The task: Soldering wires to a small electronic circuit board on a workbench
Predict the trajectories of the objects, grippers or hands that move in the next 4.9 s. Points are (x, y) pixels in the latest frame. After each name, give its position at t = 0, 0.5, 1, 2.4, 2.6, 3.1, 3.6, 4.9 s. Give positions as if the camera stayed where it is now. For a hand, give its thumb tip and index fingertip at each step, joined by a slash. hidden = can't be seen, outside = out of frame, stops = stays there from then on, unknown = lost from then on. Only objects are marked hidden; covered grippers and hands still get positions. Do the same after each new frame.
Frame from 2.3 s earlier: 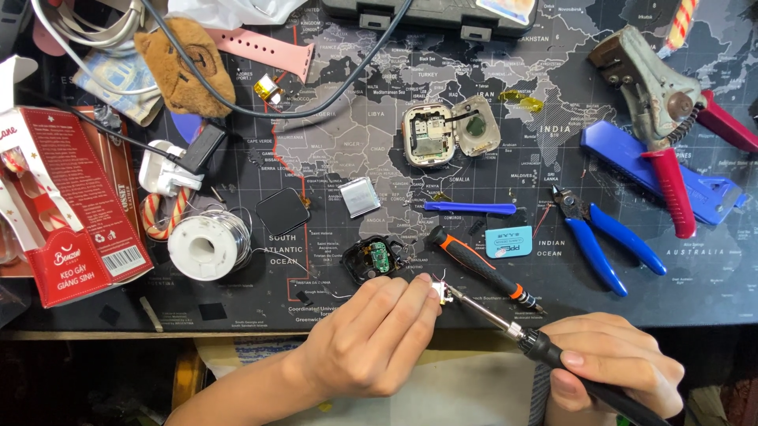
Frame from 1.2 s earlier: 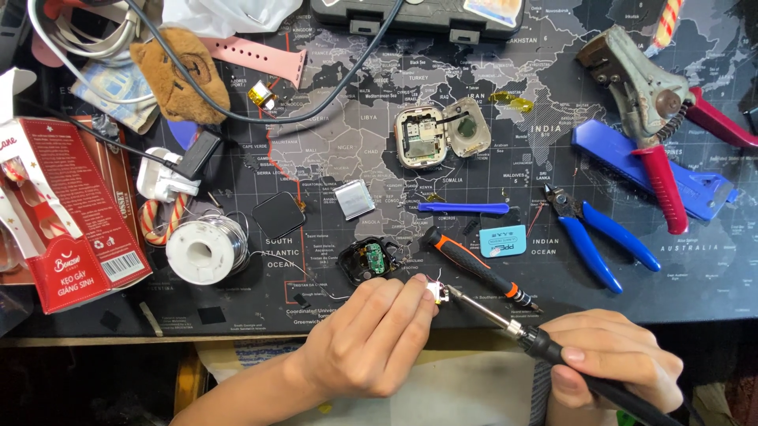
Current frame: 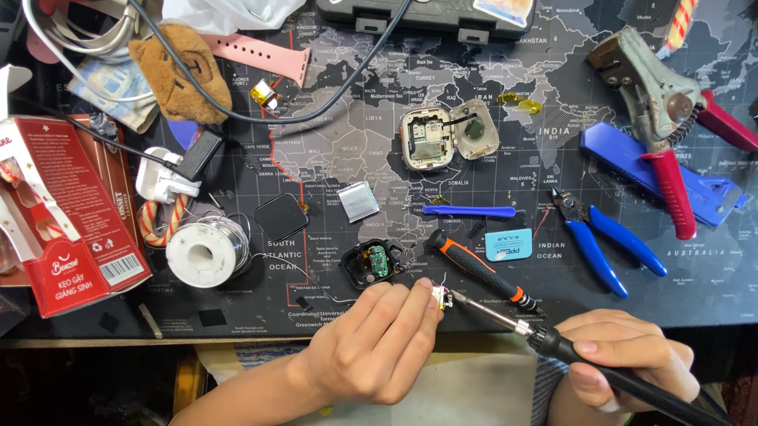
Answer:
black-handled soldering iron: (568, 351) (565, 351) (559, 356) (594, 359) (592, 362) (586, 371) (582, 363) (551, 368)
left hand: (442, 308)/(427, 306) (442, 308)/(429, 303) (443, 308)/(430, 302) (389, 359)/(383, 321) (391, 341)/(384, 332) (438, 345)/(432, 333) (443, 331)/(434, 320) (448, 308)/(441, 317)
right hand: (583, 369)/(590, 348) (578, 365)/(586, 351) (567, 368)/(573, 355) (612, 382)/(622, 360) (602, 381)/(618, 360) (596, 387)/(600, 369) (603, 382)/(605, 363) (557, 385)/(565, 371)

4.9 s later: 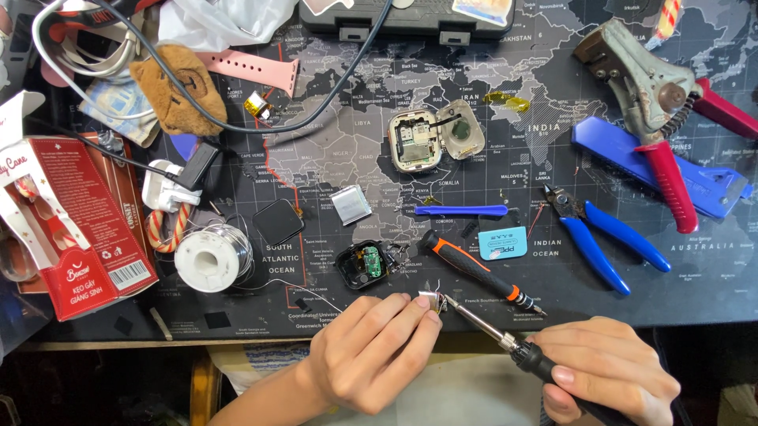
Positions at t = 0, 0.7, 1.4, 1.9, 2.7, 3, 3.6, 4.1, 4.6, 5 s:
black-handled soldering iron: (545, 368) (543, 370) (541, 370) (541, 372) (538, 374) (538, 376) (537, 376) (548, 377) (593, 358) (566, 328)
small silver pouch battery: (430, 301) (429, 300) (427, 300) (426, 304) (424, 311) (425, 312) (426, 309) (427, 310) (424, 310) (426, 326)
left hand: (438, 308)/(431, 318) (436, 307)/(432, 315) (437, 306)/(433, 312) (447, 357)/(419, 328) (416, 319)/(414, 297) (418, 319)/(410, 302) (421, 319)/(414, 300) (420, 319)/(412, 302) (412, 322)/(414, 304) (414, 343)/(417, 318)
right hand: (551, 385)/(559, 371) (550, 387)/(558, 370) (544, 386)/(554, 371) (546, 387)/(559, 374) (546, 395)/(558, 380) (542, 394)/(555, 377) (538, 396)/(548, 377) (554, 402)/(562, 379) (601, 422)/(595, 373) (465, 366)/(550, 367)

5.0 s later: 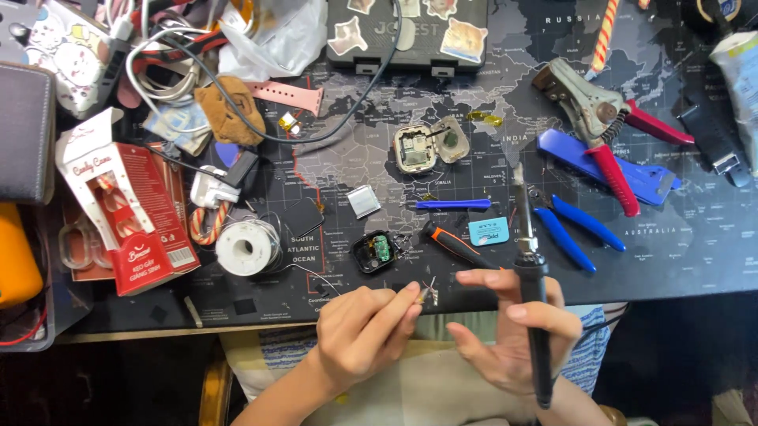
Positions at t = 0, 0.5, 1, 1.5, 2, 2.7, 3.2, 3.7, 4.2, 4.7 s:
black-handled soldering iron: (532, 286) (507, 283) (614, 322) outside outside hidden hidden hidden hidden hidden
small silver pouch battery: (422, 297) (424, 301) (407, 292) (395, 289) (395, 296) (395, 300) (399, 320) (403, 321) (405, 321) (348, 307)
left hand: (412, 308)/(414, 286) (412, 317)/(414, 293) (395, 306)/(396, 284) (381, 296)/(385, 288) (377, 295)/(382, 302) (376, 303)/(386, 307) (383, 322)/(387, 321) (392, 326)/(397, 314) (389, 326)/(396, 314) (334, 320)/(346, 304)
right hand: (455, 330)/(520, 315) (442, 316)/(497, 310) (526, 315)/(596, 348) (701, 349)/outside outside outside (484, 314)/(474, 307) (425, 319)/(420, 324) (521, 314)/(510, 314) (512, 295)/(518, 288)

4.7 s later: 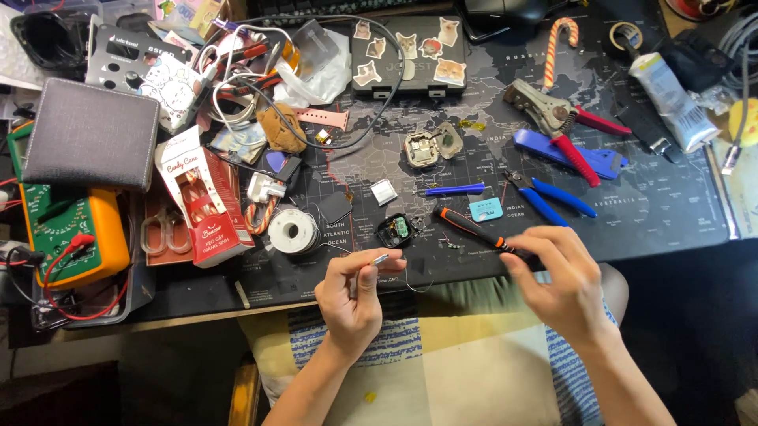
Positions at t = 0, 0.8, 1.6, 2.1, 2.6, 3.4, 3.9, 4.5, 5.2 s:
small silver pouch battery: (380, 259) (369, 241) (373, 243) (374, 245) (387, 250) (380, 249) (387, 255) (391, 259) (390, 260)
tiny circuit board with short wires: hidden hidden hidden hidden (427, 223) (415, 238) (407, 247) (406, 249) (409, 254)
left hand: (370, 268)/(378, 260) (359, 240)/(360, 247) (363, 245)/(365, 249) (366, 246)/(367, 251) (378, 247)/(373, 254) (368, 246)/(388, 243) (379, 253)/(390, 254) (385, 255)/(383, 260) (385, 258)/(378, 262)
right hand: (509, 252)/(513, 246) (421, 222)/(423, 222) (433, 221)/(422, 217) (427, 226)/(436, 223) (421, 231)/(430, 238) (418, 248)/(429, 225) (413, 251)/(415, 230) (412, 259)/(415, 234) (413, 266)/(420, 241)

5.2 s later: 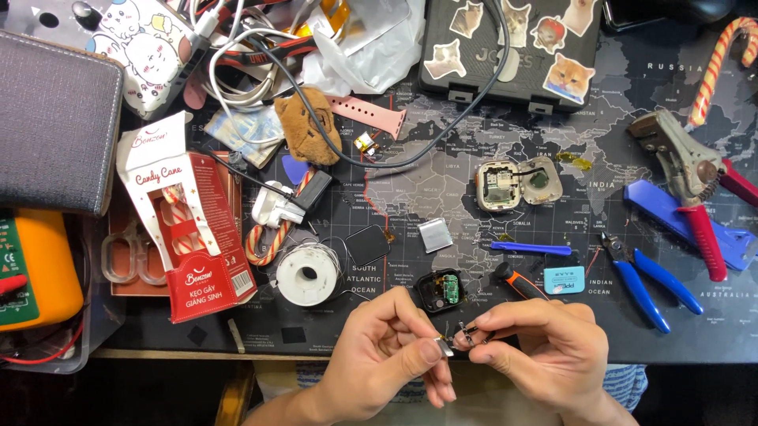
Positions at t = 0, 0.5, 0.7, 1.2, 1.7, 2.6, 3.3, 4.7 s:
small silver pouch battery: (444, 347) (445, 350) (441, 351) (444, 338) (445, 334) (447, 333) (441, 325) (460, 378)
tiny circuit board with short wires: (467, 335) (467, 335) (467, 334) (467, 327) (466, 326) (466, 324) (470, 308) (474, 387)
left hand: (439, 346)/(425, 339) (440, 355)/(426, 342) (447, 369)/(425, 351) (451, 354)/(437, 344) (453, 348)/(439, 343) (455, 345)/(442, 339) (444, 338)/(446, 316) (475, 387)/(466, 379)
right hand: (469, 352)/(484, 320) (468, 352)/(484, 323) (467, 351)/(484, 325) (466, 344)/(484, 321) (467, 340)/(484, 320) (468, 337)/(483, 316) (473, 322)/(490, 305) (483, 384)/(479, 386)

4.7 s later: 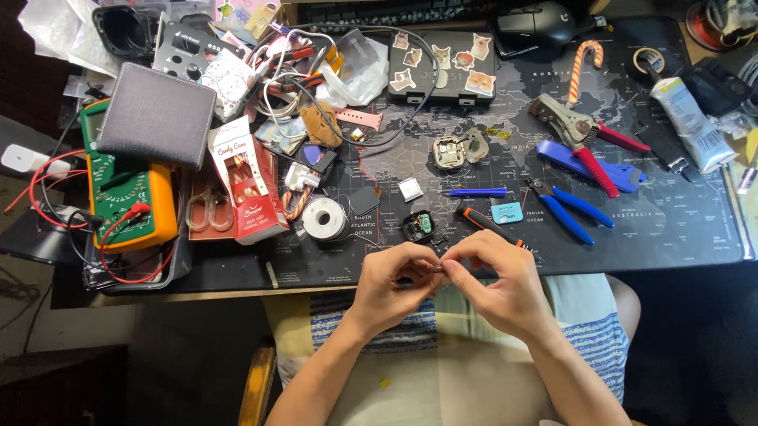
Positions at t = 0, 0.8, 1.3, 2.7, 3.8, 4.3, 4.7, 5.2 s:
tiny circuit board with short wires: (442, 266) hidden hidden hidden (490, 234) (498, 243) (493, 248) (486, 254)
left hand: (446, 276)/(437, 266) (439, 267)/(439, 263) (442, 265)/(442, 266) (432, 250)/(430, 247) (479, 226)/(480, 223) (495, 242)/(486, 233) (489, 246)/(483, 239) (478, 256)/(474, 259)
right hand: (447, 262)/(445, 266) (451, 258)/(452, 263) (454, 261)/(454, 265) (526, 261)/(525, 254) (496, 242)/(495, 241) (501, 253)/(503, 261) (498, 256)/(500, 267) (491, 258)/(492, 269)

